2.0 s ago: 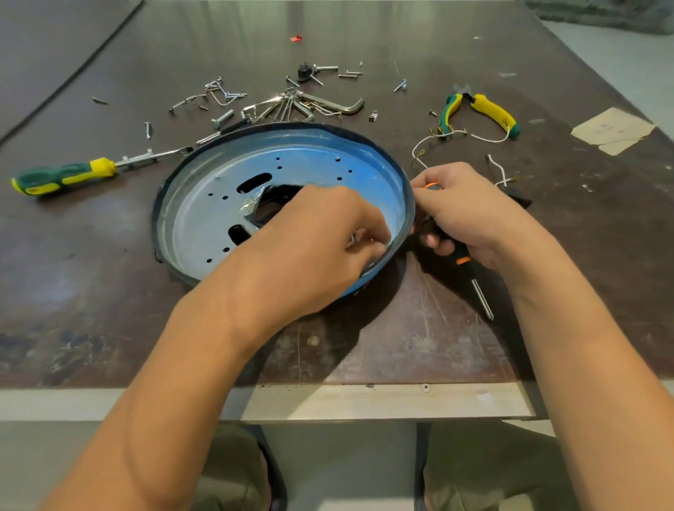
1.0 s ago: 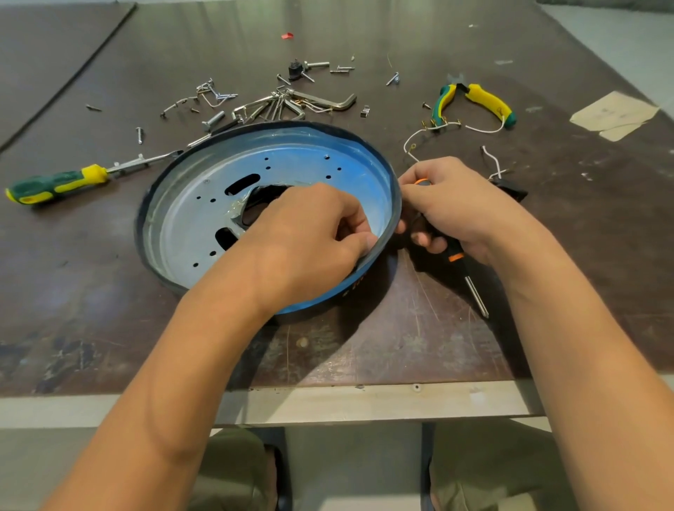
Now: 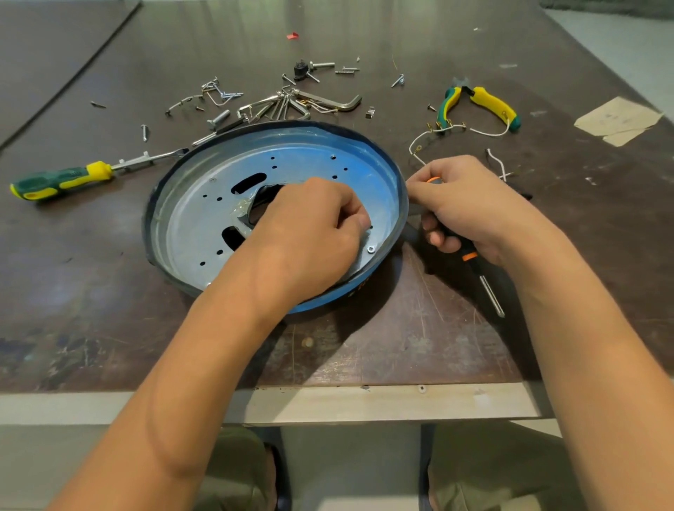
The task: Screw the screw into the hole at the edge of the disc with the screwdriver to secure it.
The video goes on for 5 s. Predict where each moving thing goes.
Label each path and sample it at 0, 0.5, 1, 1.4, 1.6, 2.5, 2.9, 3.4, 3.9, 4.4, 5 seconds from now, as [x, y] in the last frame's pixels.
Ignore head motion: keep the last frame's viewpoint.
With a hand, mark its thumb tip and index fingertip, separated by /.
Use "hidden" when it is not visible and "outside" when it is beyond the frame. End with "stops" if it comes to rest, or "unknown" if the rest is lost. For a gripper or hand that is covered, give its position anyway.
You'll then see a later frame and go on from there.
black and orange screwdriver: [463, 247] [445, 132] [414, 156] [405, 164] [397, 168] [396, 166] [394, 167] [387, 165] [396, 169] [378, 170] [377, 168]
left hand: [367, 211]/[371, 227] [341, 234]/[375, 232] [353, 242]/[376, 240] [367, 248]/[377, 246] [368, 248]/[378, 247] [395, 224]/[384, 233] [382, 218]/[373, 243] [383, 219]/[384, 239] [373, 232]/[388, 232] [381, 218]/[383, 232] [382, 218]/[383, 237]
right hand: [402, 182]/[404, 190] [467, 60]/[482, 35] [412, 97]/[411, 66] [399, 107]/[390, 79] [382, 113]/[381, 93] [381, 78]/[397, 68] [422, 62]/[359, 68] [395, 54]/[361, 83] [371, 83]/[401, 77] [389, 82]/[355, 96] [386, 89]/[350, 75]

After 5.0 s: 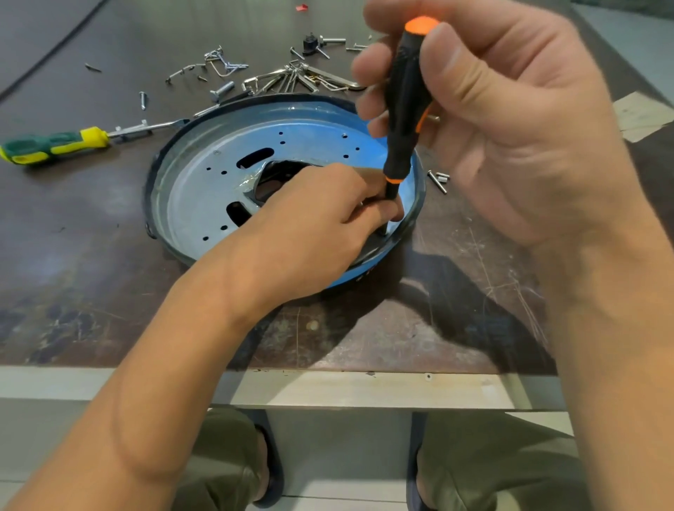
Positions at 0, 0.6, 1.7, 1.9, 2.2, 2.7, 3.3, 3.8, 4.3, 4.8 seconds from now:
black and orange screwdriver: [401, 142] [396, 144] [415, 137] [410, 138] [405, 137] [421, 140] [431, 154] [416, 162] [405, 163] [405, 161]
left hand: [398, 198]/[397, 220] [397, 197]/[385, 222] [400, 205]/[392, 222] [396, 204]/[385, 224] [396, 202]/[391, 216] [404, 174]/[390, 199] [349, 230]/[334, 250] [377, 294]/[384, 230] [372, 282]/[369, 242] [369, 283]/[375, 235]
right hand: [421, 52]/[380, 35] [409, 42]/[384, 45] [391, 51]/[426, 52] [417, 28]/[395, 43] [425, 35]/[384, 48] [424, 36]/[423, 40] [444, 150]/[426, 144] [387, 146]/[429, 164] [381, 163]/[424, 148] [395, 174]/[435, 139]

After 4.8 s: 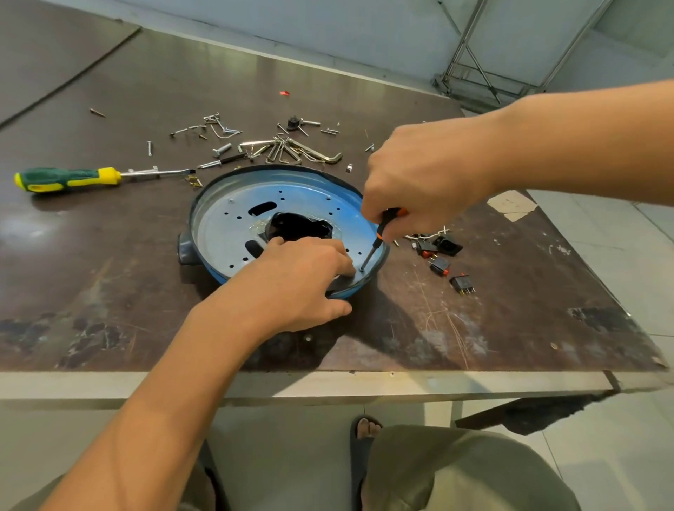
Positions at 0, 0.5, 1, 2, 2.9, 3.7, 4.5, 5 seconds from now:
black and orange screwdriver: [384, 225] [382, 227] [397, 233] [383, 224] [372, 216] [385, 221] stops
right hand: [378, 232]/[402, 215] [379, 237]/[384, 222] [387, 236]/[409, 227] [389, 229]/[378, 227] [362, 229]/[355, 213] [365, 209]/[386, 186] [375, 198]/[415, 182] [381, 207]/[395, 194]

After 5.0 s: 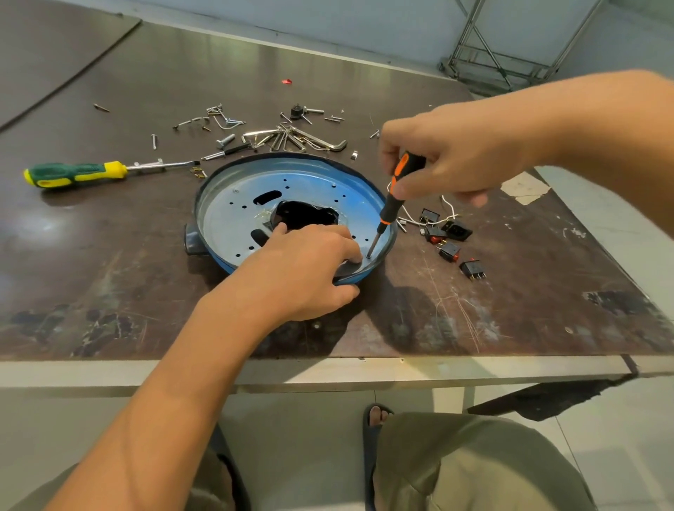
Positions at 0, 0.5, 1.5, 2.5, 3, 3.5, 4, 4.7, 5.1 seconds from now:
black and orange screwdriver: [393, 204] [387, 205] [392, 207] [395, 203] [390, 201] [389, 200] [397, 203] [441, 169] [466, 230]
left hand: [361, 285]/[364, 256] [361, 285]/[363, 255] [361, 285]/[362, 257] [362, 285]/[364, 256] [363, 285]/[365, 256] [362, 284]/[364, 257] [362, 285]/[364, 256] [360, 285]/[373, 249] [362, 281]/[375, 245]
right hand: [387, 190]/[401, 176] [367, 175]/[429, 166] [391, 202]/[394, 176] [376, 183]/[420, 168] [363, 177]/[405, 169] [369, 173]/[398, 164] [373, 181]/[427, 175] [439, 140]/[454, 150] [459, 196]/[468, 192]

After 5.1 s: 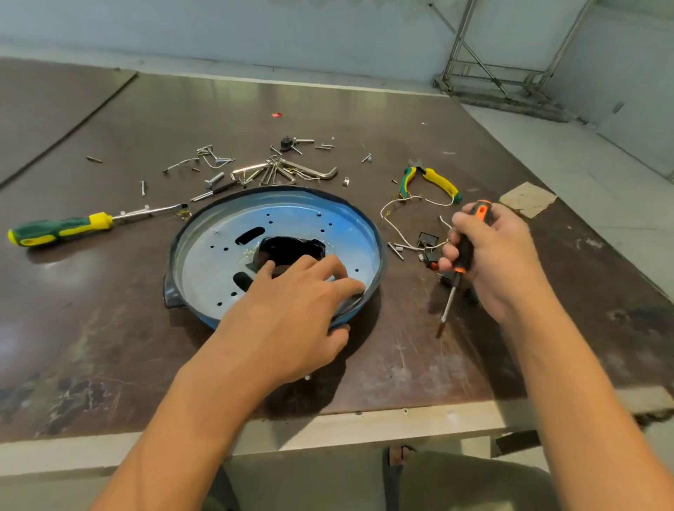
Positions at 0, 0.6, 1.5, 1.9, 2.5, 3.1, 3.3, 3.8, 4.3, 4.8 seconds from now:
blue metal disc with black base: [277, 258] [281, 254] [285, 252] [303, 244] [263, 176] [256, 178] [251, 178] [296, 180] [311, 179] [304, 180]
black and orange screwdriver: [464, 256] [418, 259] [431, 252] [450, 263] [438, 256] [384, 273] [375, 268] [393, 235] [404, 239] [398, 238]
short silver screw: hidden hidden hidden hidden [397, 219] [333, 247] [322, 243] [339, 185] [358, 190] [354, 193]
left hand: [353, 323]/[366, 281] [284, 347]/[295, 283] [236, 328]/[244, 298] [279, 316]/[280, 300] [215, 195]/[215, 187] [172, 185]/[195, 178] [173, 187]/[192, 178] [275, 206]/[272, 198] [296, 208]/[293, 192] [302, 222]/[299, 190]
right hand: [453, 220]/[462, 215] [402, 262]/[395, 240] [419, 252]/[422, 266] [416, 242]/[415, 241] [404, 220]/[400, 222] [338, 245]/[335, 251] [329, 242]/[326, 248] [347, 191]/[347, 192] [359, 190]/[358, 195] [358, 191]/[352, 199]

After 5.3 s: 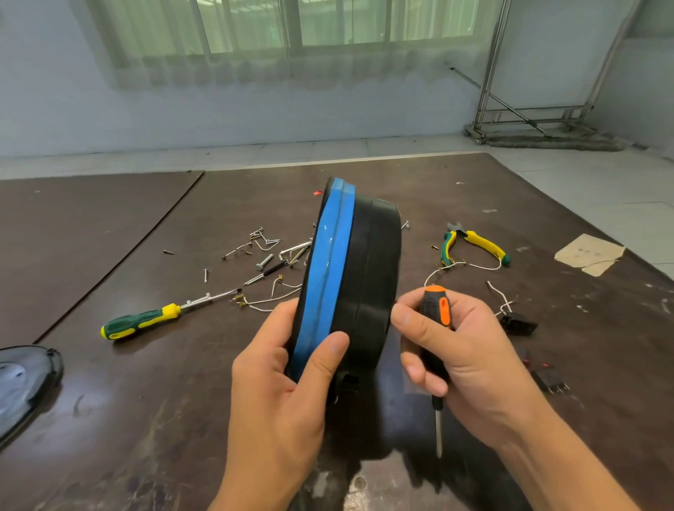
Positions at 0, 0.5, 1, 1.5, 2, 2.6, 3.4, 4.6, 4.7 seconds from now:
blue metal disc with black base: [343, 284] [314, 294] [335, 322] [338, 323] [343, 327] stops
black and orange screwdriver: [436, 367] [441, 386] [477, 443] [531, 382] [448, 342] [460, 335] [488, 334] [437, 357] [437, 357]
long silver screw: [445, 327] [445, 327] [445, 327] [445, 327] hidden hidden [445, 302] [400, 370] [400, 371]
left hand: [347, 334]/[341, 298] [350, 350]/[347, 300] [380, 422]/[392, 386] [388, 424]/[398, 385] [386, 435]/[400, 398] [392, 466]/[403, 421] [386, 437]/[392, 406] [386, 418]/[399, 380] [386, 415]/[399, 378]
right hand: [397, 318]/[396, 319] [392, 342]/[376, 346] [420, 381]/[436, 395] [482, 328]/[472, 316] [444, 346]/[441, 342] [449, 339]/[445, 323] [446, 315]/[433, 306] [396, 359]/[390, 368] [397, 361]/[391, 369]

